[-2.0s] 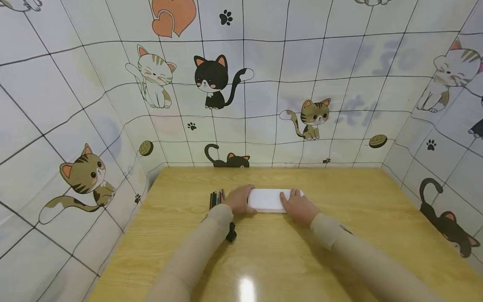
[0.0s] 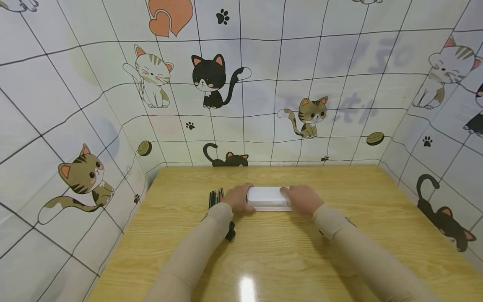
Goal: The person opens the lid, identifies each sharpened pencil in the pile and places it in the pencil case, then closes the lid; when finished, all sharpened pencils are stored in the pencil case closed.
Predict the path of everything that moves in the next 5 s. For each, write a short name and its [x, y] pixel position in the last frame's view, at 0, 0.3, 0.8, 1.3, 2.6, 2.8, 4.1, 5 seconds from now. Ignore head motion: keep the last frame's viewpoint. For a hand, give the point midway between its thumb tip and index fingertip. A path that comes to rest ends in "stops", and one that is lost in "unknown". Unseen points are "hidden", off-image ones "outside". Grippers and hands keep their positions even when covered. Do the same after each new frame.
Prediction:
right hand: [290, 196] [294, 197] [299, 196] [300, 191] [302, 179] [302, 181] [299, 171] [298, 168]

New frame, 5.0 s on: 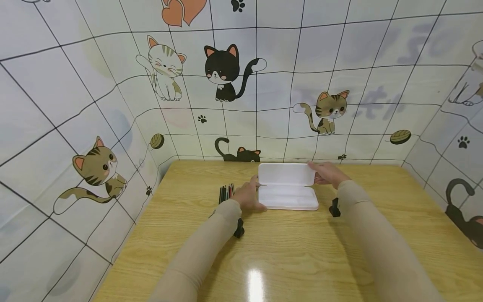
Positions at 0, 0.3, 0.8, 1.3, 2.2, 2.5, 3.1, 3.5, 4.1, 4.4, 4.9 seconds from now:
left hand: [266, 191] [266, 191] [266, 191] [267, 191] [266, 191] [266, 191] [266, 191] [257, 182] [242, 183] [233, 191] [231, 193]
right hand: [312, 167] [312, 165] [312, 164] [315, 165] [311, 195] stops

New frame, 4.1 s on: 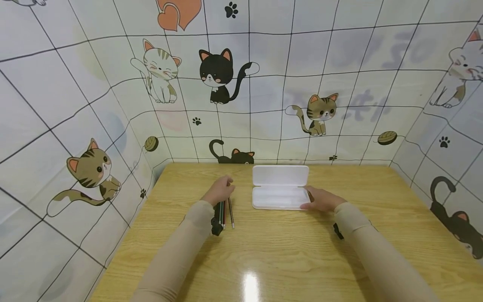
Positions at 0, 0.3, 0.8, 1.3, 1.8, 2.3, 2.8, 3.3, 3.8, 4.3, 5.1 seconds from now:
left hand: [237, 184] [228, 192] [226, 194] [226, 196] [232, 197] [225, 197] [230, 201] [232, 201] [233, 202] [233, 197] [234, 192]

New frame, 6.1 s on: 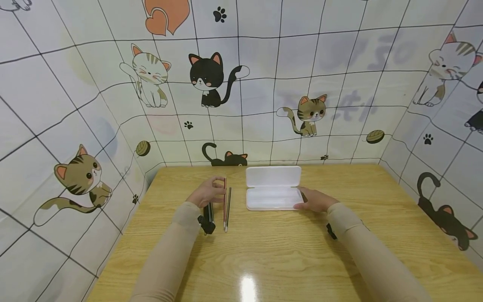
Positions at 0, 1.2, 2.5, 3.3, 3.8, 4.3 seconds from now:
red pencil: [225, 203] [230, 188] [238, 177] [245, 176] [248, 178] [252, 178]
left hand: [228, 185] [232, 173] [238, 164] [246, 164] [251, 168] [257, 171]

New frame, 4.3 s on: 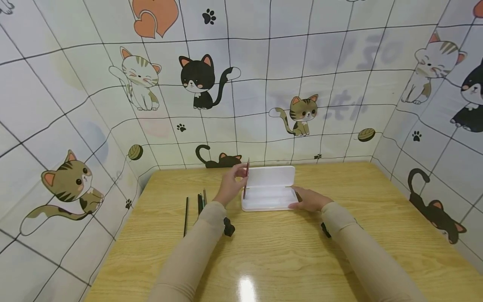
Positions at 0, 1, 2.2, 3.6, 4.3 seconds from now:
red pencil: [246, 180] [268, 184] [274, 195] hidden [271, 197]
left hand: [251, 172] [274, 185] [279, 196] [248, 190] [228, 187]

